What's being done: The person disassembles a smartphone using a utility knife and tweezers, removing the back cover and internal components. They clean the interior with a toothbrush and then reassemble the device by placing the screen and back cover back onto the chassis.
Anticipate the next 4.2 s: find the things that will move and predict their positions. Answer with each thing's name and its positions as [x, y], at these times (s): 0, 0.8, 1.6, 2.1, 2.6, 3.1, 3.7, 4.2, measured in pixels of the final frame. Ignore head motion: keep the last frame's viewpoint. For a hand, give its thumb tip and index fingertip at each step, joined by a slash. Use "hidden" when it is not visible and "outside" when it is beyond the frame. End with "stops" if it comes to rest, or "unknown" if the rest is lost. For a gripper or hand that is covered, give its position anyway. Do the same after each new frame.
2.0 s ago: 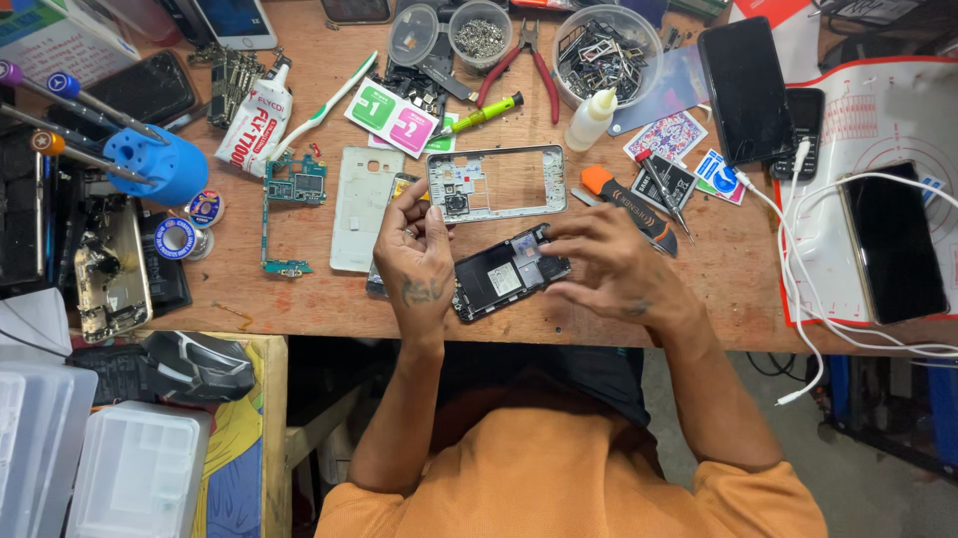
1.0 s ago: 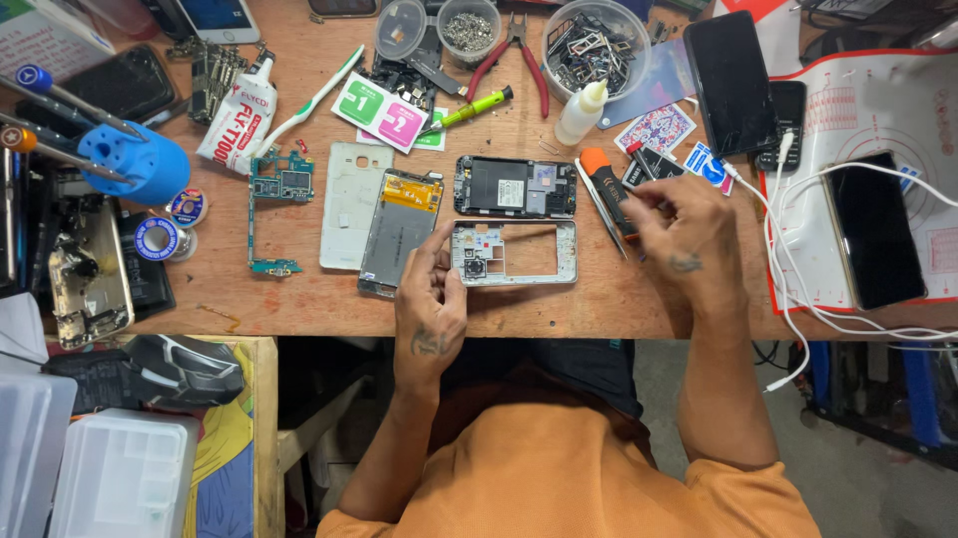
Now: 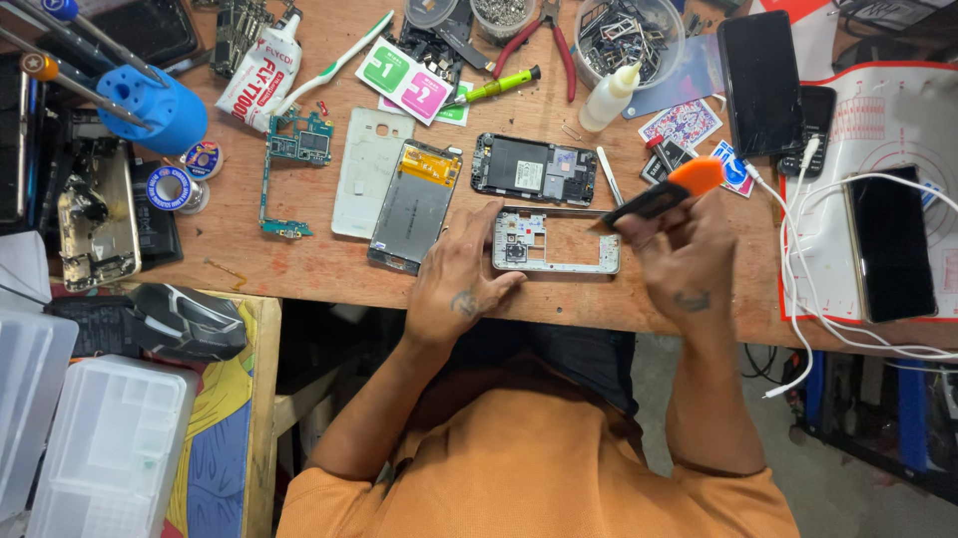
orange and black utility knife: [663, 196] [565, 241] [540, 247] [545, 306] [538, 325] [545, 325] [575, 298] [563, 247]
right hand: [627, 217]/[651, 209] [543, 262]/[556, 234] [530, 265]/[537, 240] [536, 298]/[537, 282] [540, 310]/[534, 300] [540, 308]/[541, 302] [559, 295]/[558, 278] [540, 265]/[545, 247]

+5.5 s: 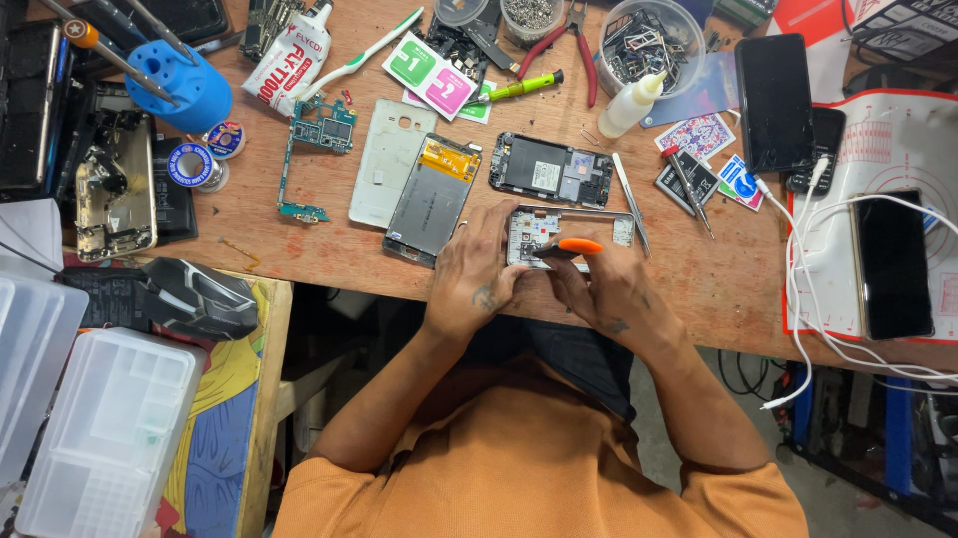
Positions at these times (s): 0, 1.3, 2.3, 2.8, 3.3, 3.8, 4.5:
orange and black utility knife: [566, 250] [569, 320] [583, 310] [633, 237] [610, 237] stops
left hand: [530, 270]/[513, 199] [532, 269]/[514, 204] [529, 254]/[532, 236] [520, 247]/[523, 243] [509, 252]/[521, 248] [508, 249]/[518, 243] [514, 235]/[509, 236]
right hand: [554, 266]/[559, 244] [561, 312]/[551, 289] [568, 310]/[562, 279] [625, 247]/[617, 235] [600, 242]/[604, 232] [599, 242]/[606, 237] [596, 242]/[609, 249]

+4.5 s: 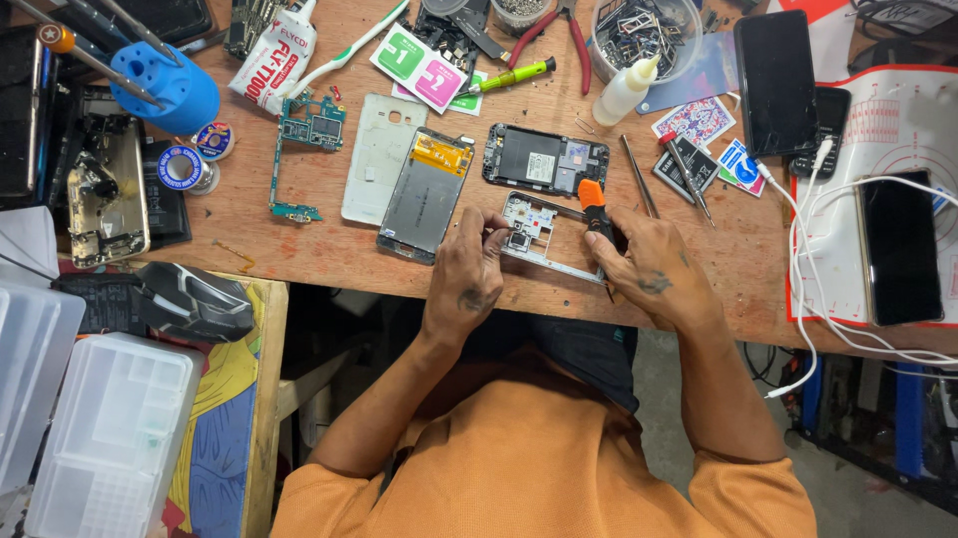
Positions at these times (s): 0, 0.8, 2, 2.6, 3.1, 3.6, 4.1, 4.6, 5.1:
orange and black utility knife: [599, 227] [645, 215] [638, 222] stops
phone screen panel with orange flex cable: [425, 194] [425, 194] [418, 190] [416, 185] [409, 187] stops
tiny black phone component: [493, 232] [494, 249] hidden hidden [460, 190] stops
left hand: [504, 228]/[499, 230] [511, 240]/[516, 228] [446, 221]/[419, 180] [441, 221]/[417, 184] [436, 221]/[409, 185] [444, 221]/[432, 208] [496, 237]/[495, 223] [505, 240]/[503, 219] [504, 233]/[500, 215]
right hand: [588, 233]/[601, 239] [636, 214]/[656, 198] [468, 204]/[469, 193] [466, 209]/[463, 198] [528, 175]/[519, 163] [596, 200]/[597, 171] [587, 207]/[588, 187] [581, 211]/[586, 149] [569, 201]/[586, 132]

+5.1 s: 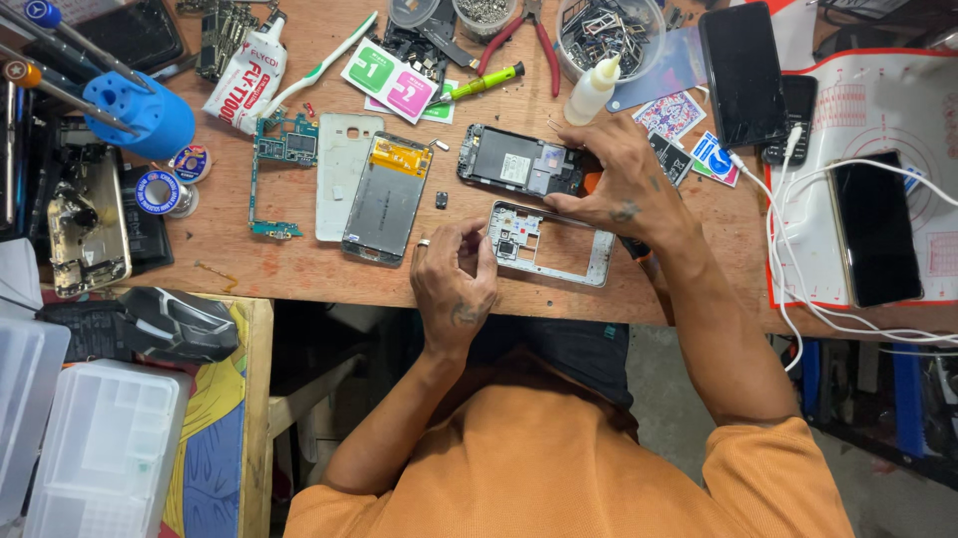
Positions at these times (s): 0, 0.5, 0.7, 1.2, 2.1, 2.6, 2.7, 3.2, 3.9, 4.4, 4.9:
black phone chassis: [521, 164] [521, 186] [514, 202] [508, 169] [481, 154] [471, 135] [469, 135] [465, 131] [472, 130] [475, 129] [469, 135]
small translucent squeeze bottle: [591, 91] [591, 91] [591, 91] [591, 91] [591, 91] [585, 88] [584, 93] [574, 145] [580, 143] [578, 143] [594, 110]
left hand: [487, 241]/[481, 223] [431, 201]/[442, 180] [441, 180]/[461, 179] [445, 204]/[448, 193] [492, 198]/[491, 194] [486, 171]/[481, 166] [483, 170]/[478, 166] [476, 163]/[476, 155] [482, 165]/[483, 169] [486, 166]/[483, 169] [491, 172]/[485, 162]
right hand: [551, 206]/[564, 137] [563, 223]/[574, 153] [561, 236]/[566, 159] [563, 181]/[569, 129] [633, 150]/[636, 127] [564, 118]/[597, 62] [560, 113]/[590, 70] [569, 160]/[564, 121] [583, 146]/[563, 126] [584, 146]/[563, 123] [571, 124]/[602, 90]

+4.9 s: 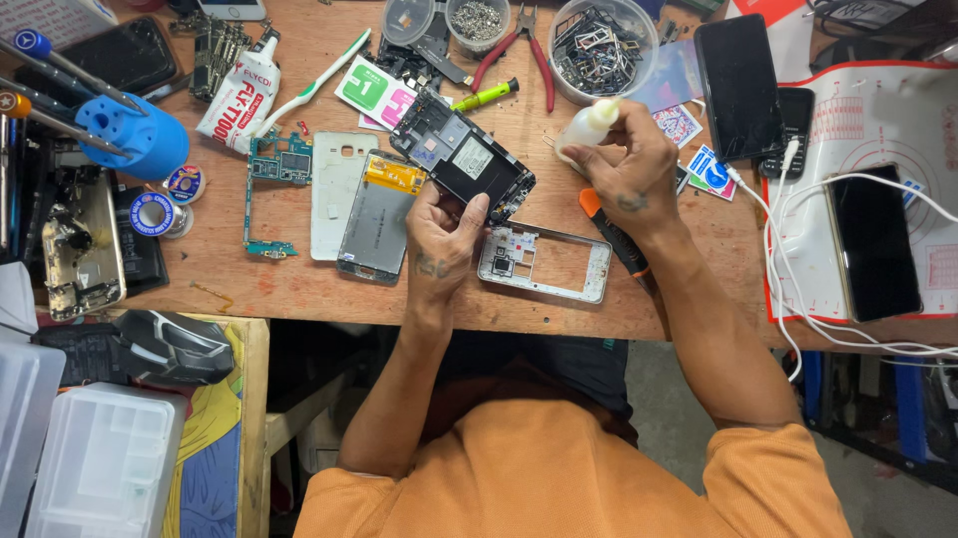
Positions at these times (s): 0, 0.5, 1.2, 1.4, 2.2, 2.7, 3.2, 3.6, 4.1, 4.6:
black phone chassis: [463, 155] [458, 156] [460, 164] [461, 163] [472, 156] [483, 166] [487, 165] [490, 164] [489, 165] [499, 164]
metal tweezers: [601, 200] [601, 200] [606, 198] [623, 204] [556, 194] [554, 203] stops
left hand: [485, 194]/[478, 183] [481, 195]/[474, 185] [484, 198]/[477, 187] [483, 199]/[476, 182] [487, 199]/[486, 194] [488, 208]/[491, 200] [491, 207]/[493, 199] [493, 208]/[494, 196] stops
right hand: [564, 145]/[594, 110] [564, 152]/[602, 98] [638, 215]/[636, 199] [630, 215]/[643, 204] [538, 215]/[547, 201] [534, 223]/[547, 211] [537, 220]/[544, 213] [535, 221]/[540, 213] stops

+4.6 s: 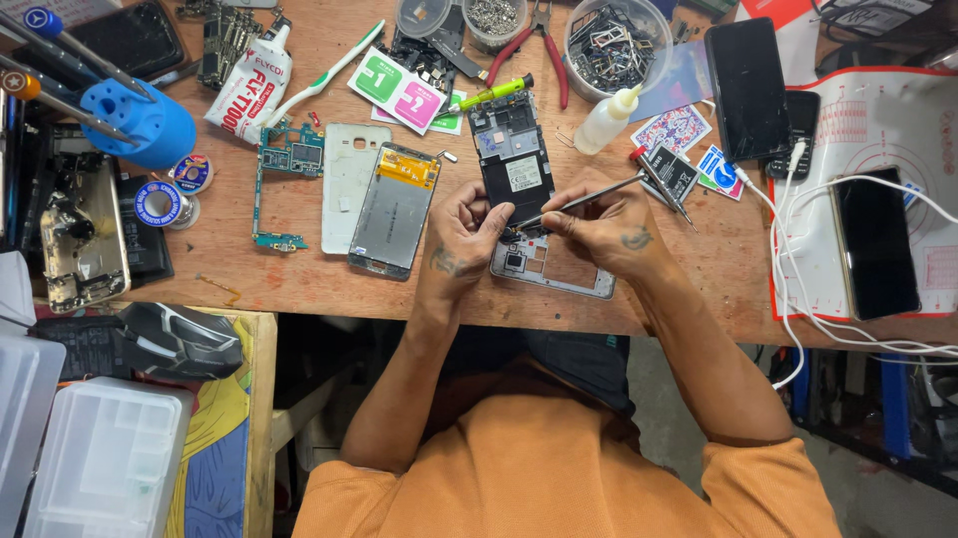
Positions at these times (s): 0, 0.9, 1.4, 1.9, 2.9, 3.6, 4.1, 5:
black phone chassis: [513, 160] [492, 167] [498, 157] [493, 154] [497, 159] [498, 158] [481, 149] [460, 145]
metal tweezers: [581, 200] [566, 196] [568, 191] [560, 193] [566, 197] [564, 186] [601, 169] [534, 191]
left hand: [512, 206]/[514, 194] [496, 207]/[494, 194] [497, 200]/[498, 183] [495, 199]/[494, 186] [494, 200]/[494, 186] [499, 194]/[499, 185] [486, 184]/[482, 180] [480, 184]/[473, 180]
right hand: [546, 219]/[549, 211] [536, 226]/[533, 208] [532, 221]/[528, 206] [524, 220]/[525, 207] [531, 224]/[535, 214] [523, 217]/[527, 201] [574, 175]/[559, 172] [520, 195]/[518, 187]

